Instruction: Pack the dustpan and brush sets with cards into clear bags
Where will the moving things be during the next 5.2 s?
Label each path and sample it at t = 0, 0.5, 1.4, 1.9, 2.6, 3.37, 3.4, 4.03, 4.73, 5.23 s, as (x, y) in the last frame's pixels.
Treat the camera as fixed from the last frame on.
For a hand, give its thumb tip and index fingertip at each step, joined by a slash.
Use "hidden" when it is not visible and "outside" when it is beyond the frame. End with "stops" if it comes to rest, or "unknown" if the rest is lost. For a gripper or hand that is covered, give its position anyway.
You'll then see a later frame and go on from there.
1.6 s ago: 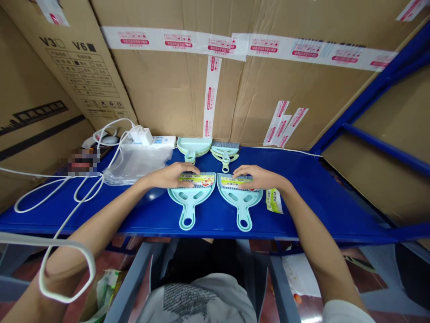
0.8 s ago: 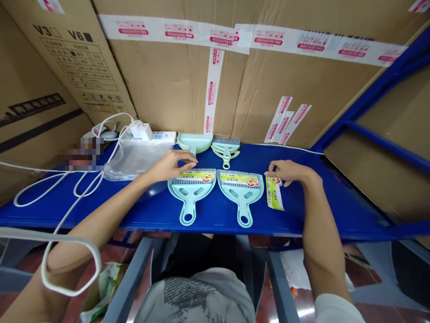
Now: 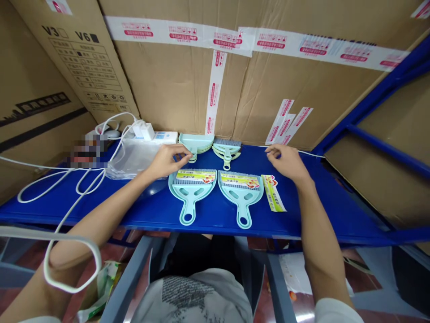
light blue dustpan and brush set: (191, 190) (191, 190) (191, 190) (192, 194) (197, 190) (217, 163) (216, 163) (218, 169) (216, 164) (228, 152)
yellow printed card: (196, 176) (196, 176) (196, 176) (196, 176) (200, 172) (225, 152) (224, 152) (234, 167) (232, 165) (240, 156)
clear plastic bag: (136, 159) (136, 159) (136, 159) (136, 159) (136, 159) (136, 159) (136, 159) (136, 159) (136, 159) (152, 159)
left hand: (191, 157)/(191, 160) (194, 181)/(199, 174) (195, 167)/(198, 162) (192, 159)/(193, 161) (188, 148)/(188, 150) (213, 175)/(214, 164) (214, 178)/(214, 163) (201, 173)/(208, 171) (199, 167)/(210, 160) (152, 156)/(142, 146)
right hand: (269, 155)/(264, 153) (243, 165)/(239, 167) (226, 177)/(221, 179) (204, 203)/(202, 199) (212, 192)/(210, 195) (223, 177)/(222, 176) (222, 178)/(221, 177) (233, 163)/(227, 152) (229, 172)/(226, 154) (237, 161)/(237, 145)

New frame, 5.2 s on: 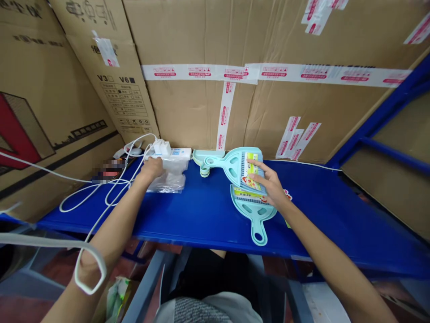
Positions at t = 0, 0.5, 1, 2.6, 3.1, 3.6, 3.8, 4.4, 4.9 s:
light blue dustpan and brush set: (239, 167) (239, 167) (244, 163) (215, 194) (237, 168) (230, 173) stops
yellow printed card: (251, 170) (250, 170) (256, 167) (229, 193) (250, 172) (243, 178) (244, 176) (242, 177) (237, 179)
clear plastic bag: (168, 173) (172, 169) (178, 164) (197, 217) (218, 172) (212, 174) (212, 173) (218, 175) (223, 174)
right hand: (249, 175)/(248, 159) (248, 174)/(248, 160) (253, 171)/(253, 156) (229, 202)/(221, 181) (247, 178)/(247, 159) (239, 185)/(238, 165) (240, 183)/(239, 164) (253, 165)/(251, 157) (245, 176)/(243, 171)

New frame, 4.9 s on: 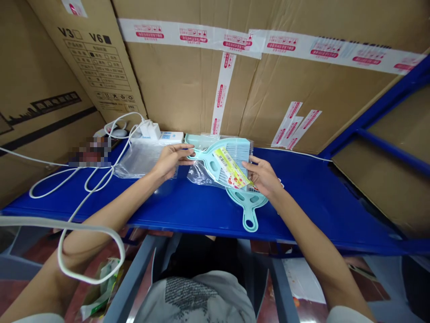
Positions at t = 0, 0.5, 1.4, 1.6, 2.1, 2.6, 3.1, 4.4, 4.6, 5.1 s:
light blue dustpan and brush set: (222, 160) (220, 156) (222, 161) (221, 159) (221, 161) (221, 160) (222, 161) (276, 146) (273, 154) (264, 158)
yellow printed card: (231, 168) (232, 167) (231, 176) (234, 170) (232, 171) (238, 160) (234, 163) (286, 141) (276, 147) (264, 152)
clear plastic bag: (217, 162) (227, 160) (225, 166) (226, 164) (224, 164) (223, 163) (225, 164) (276, 146) (273, 151) (264, 156)
left hand: (195, 153)/(194, 149) (190, 150)/(195, 148) (194, 151)/(197, 149) (192, 150)/(197, 148) (193, 150)/(198, 149) (193, 149)/(196, 149) (193, 151)/(197, 150) (199, 156)/(203, 153) (200, 158)/(203, 156) (200, 158)/(202, 157)
right hand: (240, 165)/(238, 159) (250, 156)/(258, 149) (237, 174)/(227, 167) (239, 170)/(230, 164) (238, 174)/(230, 157) (235, 170)/(234, 152) (235, 169)/(233, 153) (291, 139)/(287, 134) (282, 146)/(274, 143) (269, 157)/(271, 154)

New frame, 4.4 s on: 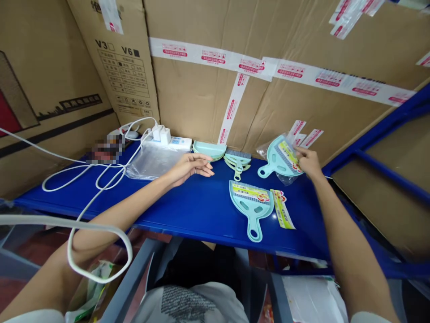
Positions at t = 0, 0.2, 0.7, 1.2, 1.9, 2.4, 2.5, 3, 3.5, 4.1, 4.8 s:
light blue dustpan and brush set: (281, 159) (277, 166) (269, 169) stops
light blue dustpan and brush set: (252, 204) (252, 204) (252, 204) (252, 204) (243, 207) (228, 198) (231, 200) (228, 201) (245, 180) (262, 166) (259, 167)
yellow printed card: (290, 155) (280, 159) (269, 164) stops
yellow printed card: (251, 193) (251, 193) (251, 193) (251, 193) (244, 195) (236, 191) (239, 197) (237, 201) (256, 181) (275, 168) (271, 169)
clear plastic bag: (281, 159) (277, 163) (269, 168) stops
left hand: (210, 163)/(213, 160) (210, 164)/(212, 162) (210, 165)/(211, 163) (209, 165)/(210, 164) (210, 167)/(211, 166) (216, 198)/(206, 204) (212, 206)/(208, 206) (198, 202)/(207, 194) (211, 160)/(213, 165) (207, 164)/(205, 164) unknown
right hand: (295, 153)/(290, 148) (285, 159)/(278, 155) (273, 168)/(275, 166) (271, 180)/(267, 172) (255, 229)/(238, 179) (231, 205)/(234, 180) (240, 189)/(236, 179) (244, 183)/(244, 189) (252, 170)/(253, 172) (275, 161)/(274, 163) (273, 160)/(272, 164)

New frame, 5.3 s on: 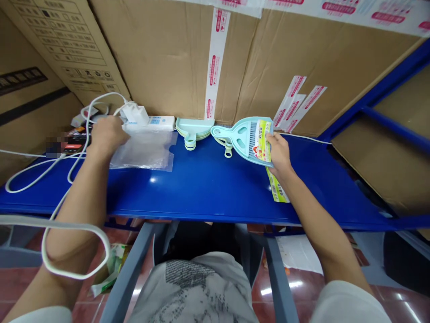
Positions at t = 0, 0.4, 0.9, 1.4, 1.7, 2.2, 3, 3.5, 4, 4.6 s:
light blue dustpan and brush set: (249, 140) (249, 141) (254, 138) (251, 139) (243, 151) (237, 177) (220, 171) (233, 151) (230, 150) (227, 150)
yellow printed card: (263, 141) (263, 142) (268, 140) (264, 140) (257, 148) (248, 167) (234, 165) (249, 154) (244, 156) (242, 154)
clear plastic bag: (148, 146) (145, 125) (203, 184) (207, 188) (203, 195) (201, 215) (206, 190) (227, 154) (224, 154) (219, 165)
left hand: (124, 138)/(122, 130) (121, 98)/(119, 98) (200, 160)/(200, 154) (199, 169)/(196, 173) (200, 169)/(198, 172) (206, 178)/(206, 180) (190, 140)/(193, 139) (199, 141)/(200, 151) (198, 144)/(198, 150) (196, 145)/(196, 149)
right hand: (264, 131)/(264, 135) (264, 131)/(264, 134) (269, 128)/(268, 133) (267, 128)/(266, 132) (258, 135)/(253, 135) (238, 155)/(233, 156) (232, 151)/(229, 152) (251, 141)/(249, 142) (247, 145)/(238, 137) (244, 144)/(238, 138)

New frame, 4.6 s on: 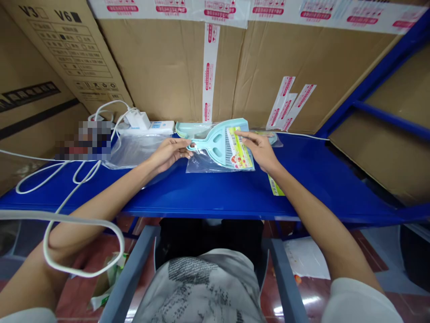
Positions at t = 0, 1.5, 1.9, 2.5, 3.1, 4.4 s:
light blue dustpan and brush set: (224, 145) (219, 139) (234, 137) (260, 132) stops
yellow printed card: (239, 148) (228, 141) (246, 138) (258, 126) (259, 131) (261, 130)
clear plastic bag: (214, 153) (223, 141) (239, 139) (259, 132) (257, 135) (262, 135)
light blue dustpan: (191, 129) (191, 129) (191, 129) (191, 129) (191, 129) (213, 160)
left hand: (193, 142)/(194, 146) (184, 138)/(184, 139) (196, 143)/(198, 142) (197, 153)/(199, 150) (198, 155)/(199, 154) (219, 197)/(216, 202)
right hand: (239, 138)/(234, 134) (247, 129)/(245, 134) unknown

